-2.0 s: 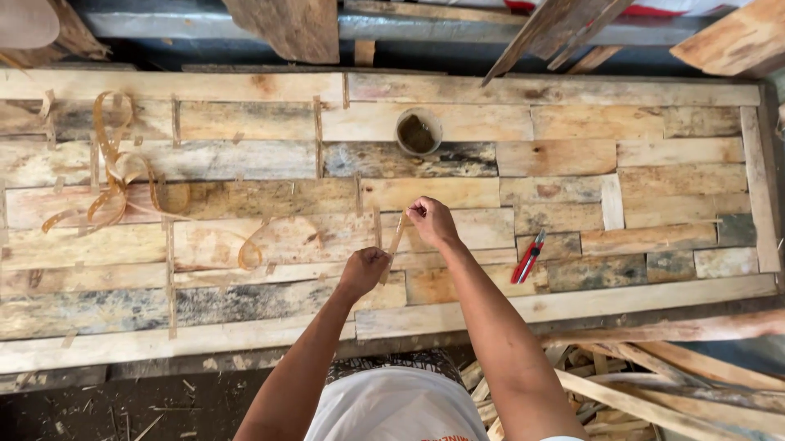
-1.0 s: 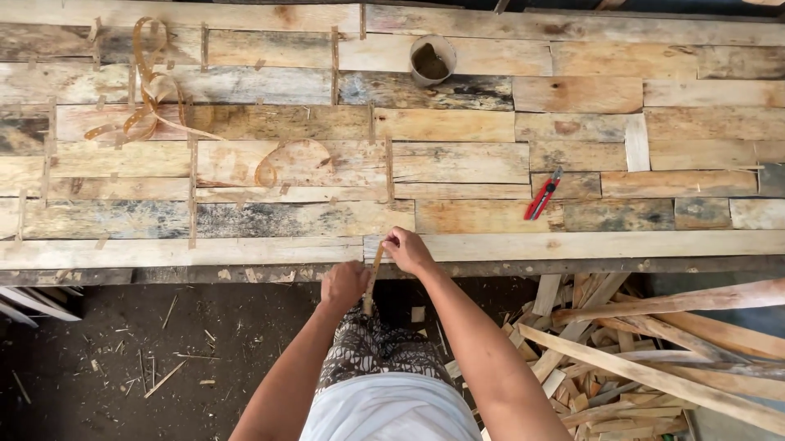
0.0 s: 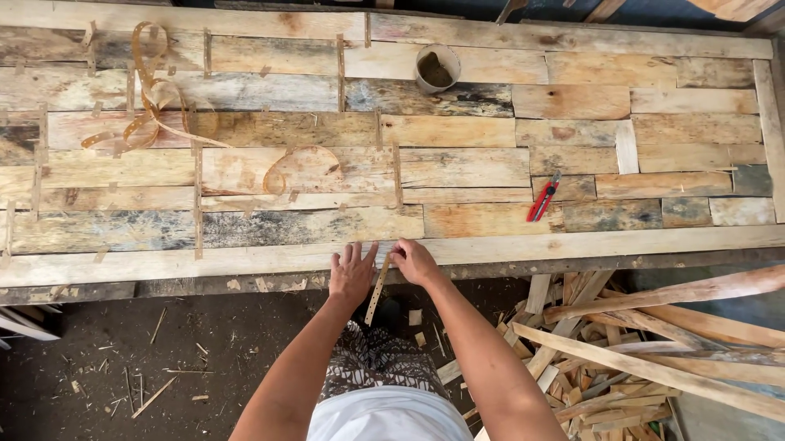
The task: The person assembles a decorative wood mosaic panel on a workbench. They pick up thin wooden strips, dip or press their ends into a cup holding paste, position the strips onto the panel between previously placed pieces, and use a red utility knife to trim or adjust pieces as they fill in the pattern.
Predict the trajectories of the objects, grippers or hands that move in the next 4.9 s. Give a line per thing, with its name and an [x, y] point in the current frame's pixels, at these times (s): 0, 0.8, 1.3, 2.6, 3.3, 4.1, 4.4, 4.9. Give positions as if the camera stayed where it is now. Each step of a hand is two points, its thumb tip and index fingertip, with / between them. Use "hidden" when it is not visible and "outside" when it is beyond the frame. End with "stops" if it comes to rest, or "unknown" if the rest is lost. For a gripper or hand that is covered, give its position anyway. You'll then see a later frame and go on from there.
short strip of brown paper tape: [378, 289] [381, 283] [380, 275] stops
right hand: [390, 254]/[395, 254] [386, 246]/[391, 246] [379, 237]/[384, 237] [375, 232]/[386, 225] [383, 232]/[392, 233] [373, 242]/[393, 235] [373, 247]/[393, 235] [371, 250]/[393, 234]

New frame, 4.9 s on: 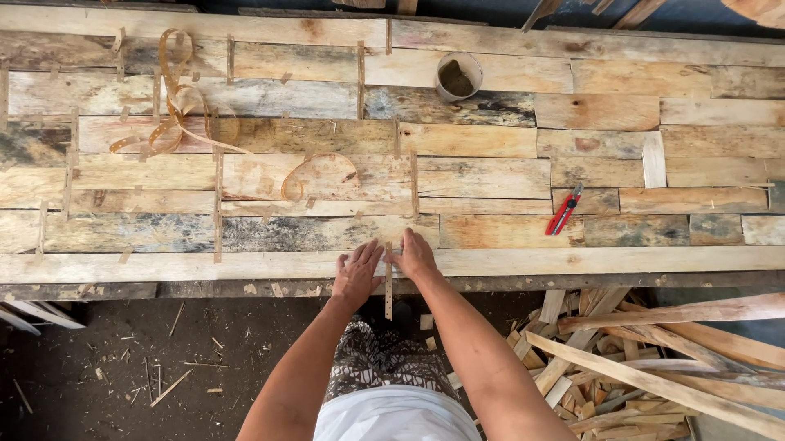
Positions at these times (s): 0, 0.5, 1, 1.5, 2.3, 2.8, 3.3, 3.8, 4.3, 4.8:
short strip of brown paper tape: [389, 282] [390, 279] [389, 279] [389, 278] [388, 272] [391, 269] [391, 262] [390, 257] stops
left hand: [383, 280]/[381, 245] [382, 279]/[384, 245] [381, 278]/[387, 249] [382, 279]/[390, 254] [381, 280]/[389, 254] [390, 277]/[380, 287] [402, 285]/[396, 294] [416, 299]/[409, 306] [358, 255]/[360, 261] [381, 259]/[382, 262]
right hand: [382, 259]/[404, 244] [384, 262]/[403, 242] [385, 264]/[402, 243] [384, 272]/[401, 245] [387, 275]/[400, 242] [387, 273]/[401, 243] [386, 273]/[403, 237] [386, 271]/[403, 235] [394, 259]/[403, 246] [400, 265]/[404, 248]

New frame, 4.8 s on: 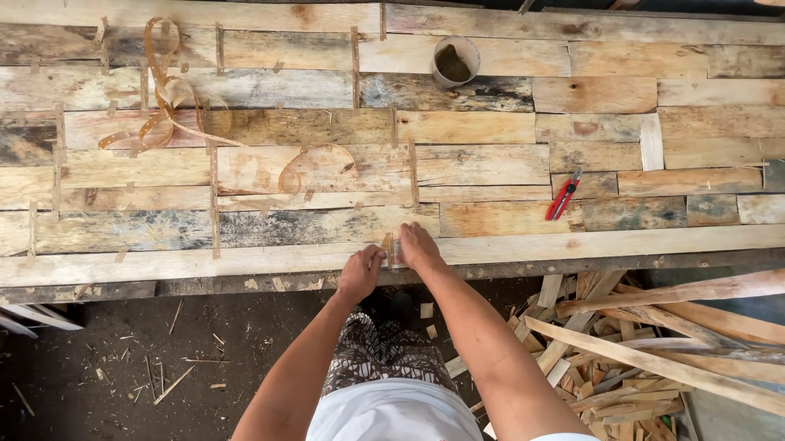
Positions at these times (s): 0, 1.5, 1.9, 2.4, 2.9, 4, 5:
left hand: [381, 253]/[381, 256] [388, 252]/[353, 201] stops
right hand: [400, 258]/[403, 241] [391, 254]/[402, 235] [391, 250]/[401, 239] [382, 243]/[407, 232] [381, 239]/[406, 234] [391, 231]/[410, 241] [383, 249]/[409, 254]

